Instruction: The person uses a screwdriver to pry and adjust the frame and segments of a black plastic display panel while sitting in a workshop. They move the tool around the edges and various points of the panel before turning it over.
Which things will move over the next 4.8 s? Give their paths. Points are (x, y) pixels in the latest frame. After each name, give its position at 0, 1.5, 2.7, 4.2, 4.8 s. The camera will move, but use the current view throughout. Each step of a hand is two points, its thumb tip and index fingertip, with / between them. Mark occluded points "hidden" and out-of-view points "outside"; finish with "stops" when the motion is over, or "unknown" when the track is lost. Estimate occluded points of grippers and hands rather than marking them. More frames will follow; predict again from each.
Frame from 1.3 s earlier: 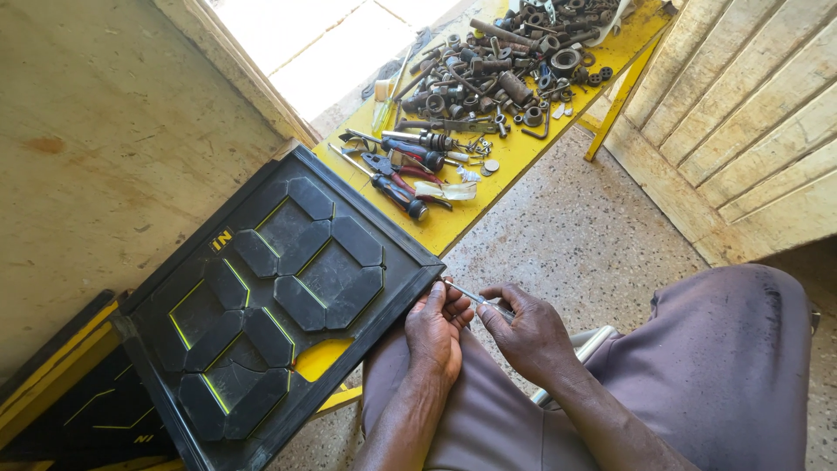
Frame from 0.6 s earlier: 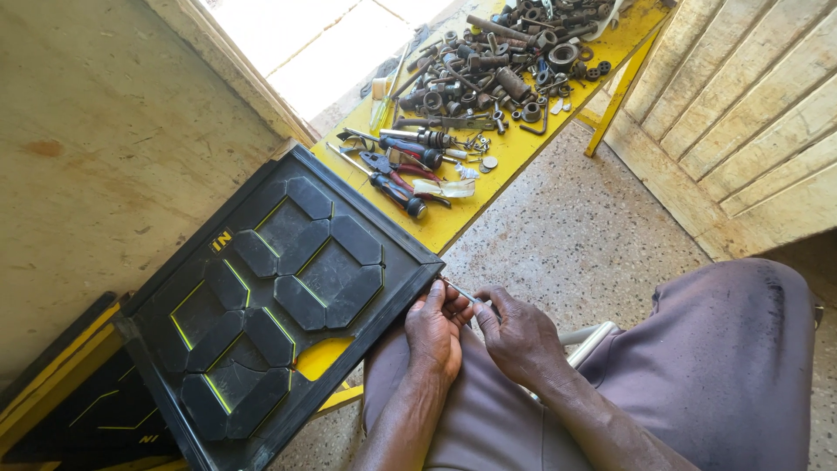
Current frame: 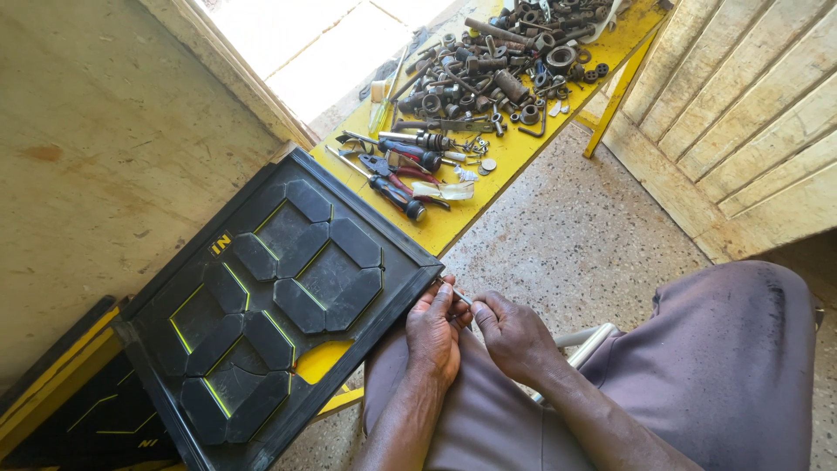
left hand: (447, 285)/(451, 278) (442, 288)/(439, 248) (439, 280)/(442, 254) stops

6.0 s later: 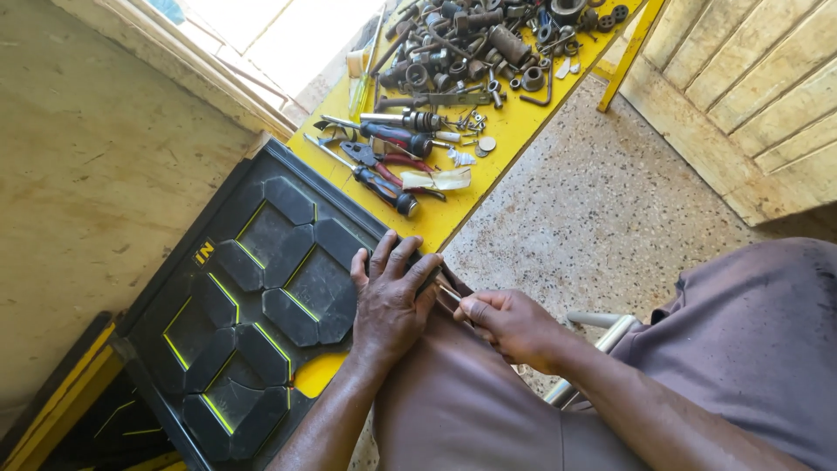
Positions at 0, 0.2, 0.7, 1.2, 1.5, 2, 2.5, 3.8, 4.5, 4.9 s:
small clear-handled tester screwdriver: (458, 300) (462, 303) (461, 301) (456, 296) (465, 303) (457, 299) (460, 297) hidden (438, 121) (462, 139)
right hand: (467, 300)/(460, 320) (468, 298)/(463, 316) (457, 314)/(484, 316) (460, 300)/(459, 325) (454, 322)/(472, 320) (464, 312)/(480, 319) (468, 298)/(462, 314) (489, 283)/(499, 300) (454, 139)/(456, 129) (400, 161)/(407, 161)

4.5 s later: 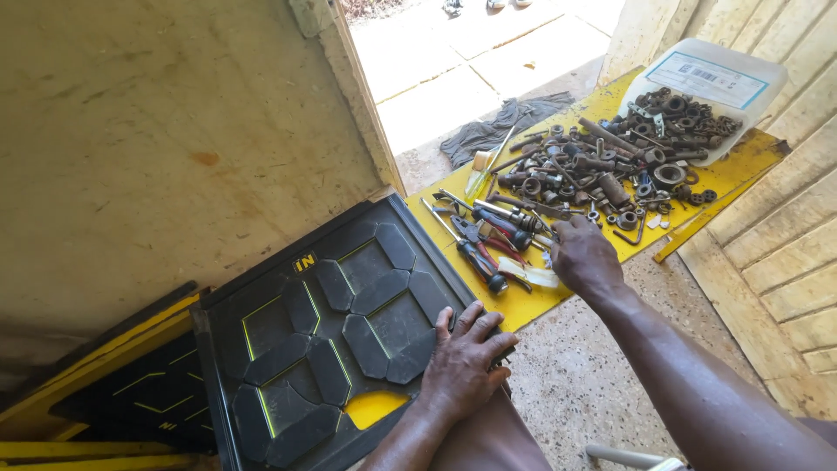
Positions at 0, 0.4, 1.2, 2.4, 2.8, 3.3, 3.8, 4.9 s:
small clear-handled tester screwdriver: (544, 226) (562, 249) stops
long black-handled screwdriver: (471, 253) (471, 253) (488, 253) (507, 362) (511, 374) (508, 392) (577, 381) (554, 440)
left hand: (507, 375)/(517, 340) (503, 368)/(514, 335) (491, 353)/(500, 316) (490, 329)/(492, 327) (492, 338)/(493, 340) (439, 322)/(445, 325) (454, 364)/(470, 348) (467, 410)/(492, 407)
right hand: (552, 244)/(553, 237) (509, 247)/(512, 249) (502, 281)/(506, 271) (530, 399)/(522, 387) (534, 408)/(522, 395) (535, 419)/(527, 416) (602, 416)/(601, 379) (587, 470)/(572, 436)

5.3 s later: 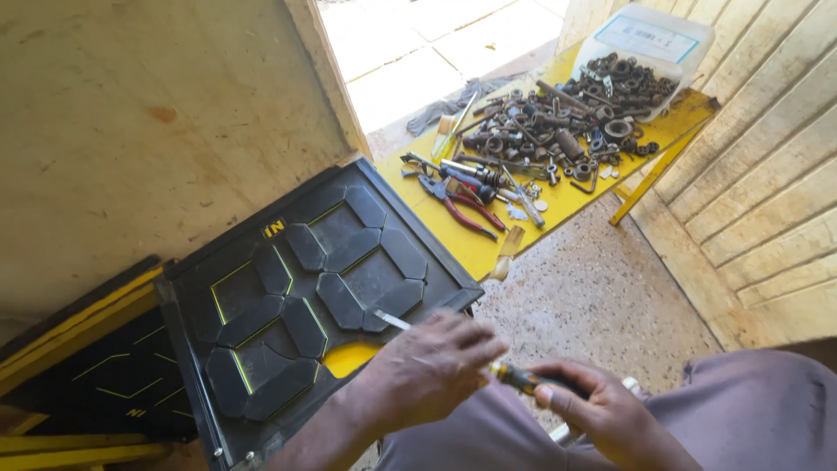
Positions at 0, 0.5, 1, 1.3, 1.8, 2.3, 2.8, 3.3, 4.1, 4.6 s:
long black-handled screwdriver: (510, 375) (550, 396) (558, 390) (561, 390) (557, 383) (556, 379) (551, 381) (548, 383) (551, 390) (545, 396)
left hand: (490, 375)/(506, 353) (454, 312)/(473, 309) (495, 326)/(502, 322) (500, 321)/(509, 319) (497, 319)/(506, 314) (497, 317)/(505, 314) (480, 325)/(482, 264) (476, 312)/(483, 284) stops
right hand: (539, 397)/(522, 376) (569, 437)/(574, 404) (568, 433)/(577, 385) (572, 421)/(573, 386) (570, 412)/(571, 385) (570, 408)/(568, 376) (561, 411)/(564, 368) (552, 415)/(555, 367) (557, 413)/(559, 399) (550, 406)/(546, 385)

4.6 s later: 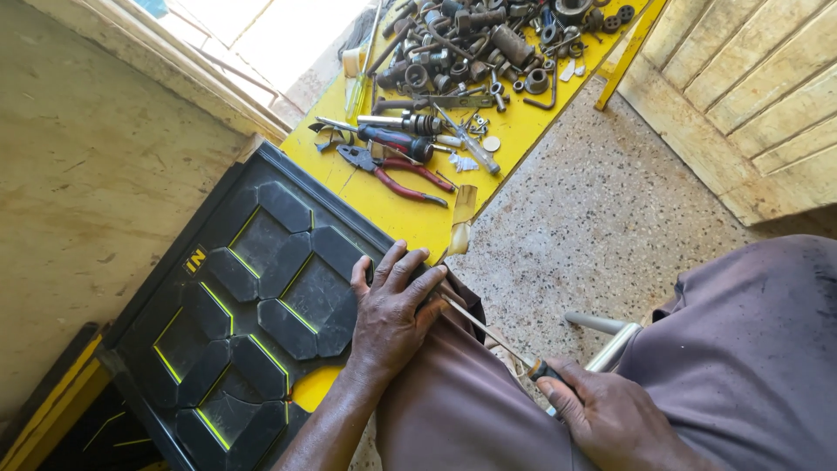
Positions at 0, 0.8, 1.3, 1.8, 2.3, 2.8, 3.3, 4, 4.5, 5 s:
long black-handled screwdriver: (539, 370) (545, 372) (543, 363) (549, 362) (543, 364) (549, 365) (529, 380) (548, 351) (544, 353) (545, 371)
left hand: (446, 301)/(442, 271) (537, 367)/(539, 352) (430, 325)/(419, 257) (433, 310)/(430, 261) (431, 314)/(427, 267) (436, 313)/(432, 265) (433, 308)/(430, 263) (432, 309)/(428, 264) (433, 305)/(431, 261) (436, 311)/(435, 265)
right hand: (544, 385)/(540, 353) (548, 355)/(562, 394) (555, 393)/(555, 345) (563, 362)/(578, 402) (551, 392)/(562, 353) (563, 398)/(561, 391) (541, 375)/(532, 422) (544, 375)/(561, 356) (549, 356)/(547, 369) (548, 397)/(546, 384)

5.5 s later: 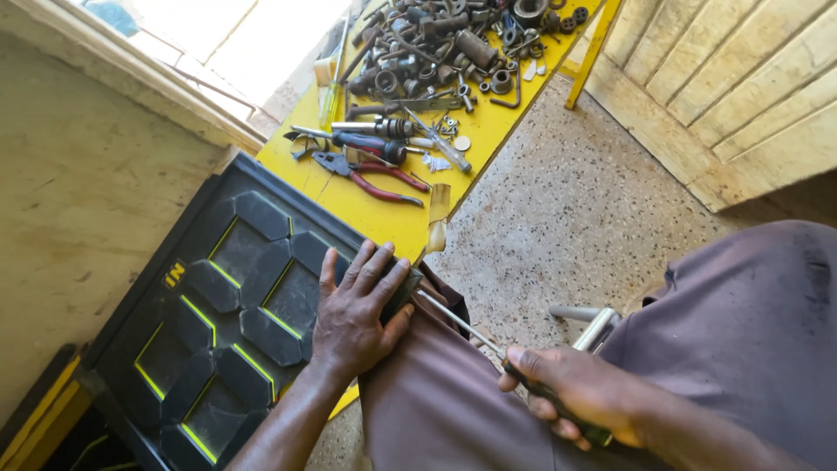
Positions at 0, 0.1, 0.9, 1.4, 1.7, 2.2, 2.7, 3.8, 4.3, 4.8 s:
long black-handled screwdriver: (511, 365) (512, 369) (520, 356) (518, 348) (506, 373) (523, 351) (518, 352) (515, 367) (514, 358) (519, 368)
right hand: (512, 347)/(501, 394) (515, 352)/(503, 398) (521, 339)/(508, 380) (512, 374)/(532, 357) (505, 358)/(501, 400) (522, 365)/(525, 357) (511, 362)/(531, 366) (521, 348)/(505, 396) (510, 371)/(530, 380) (516, 383)/(524, 393)

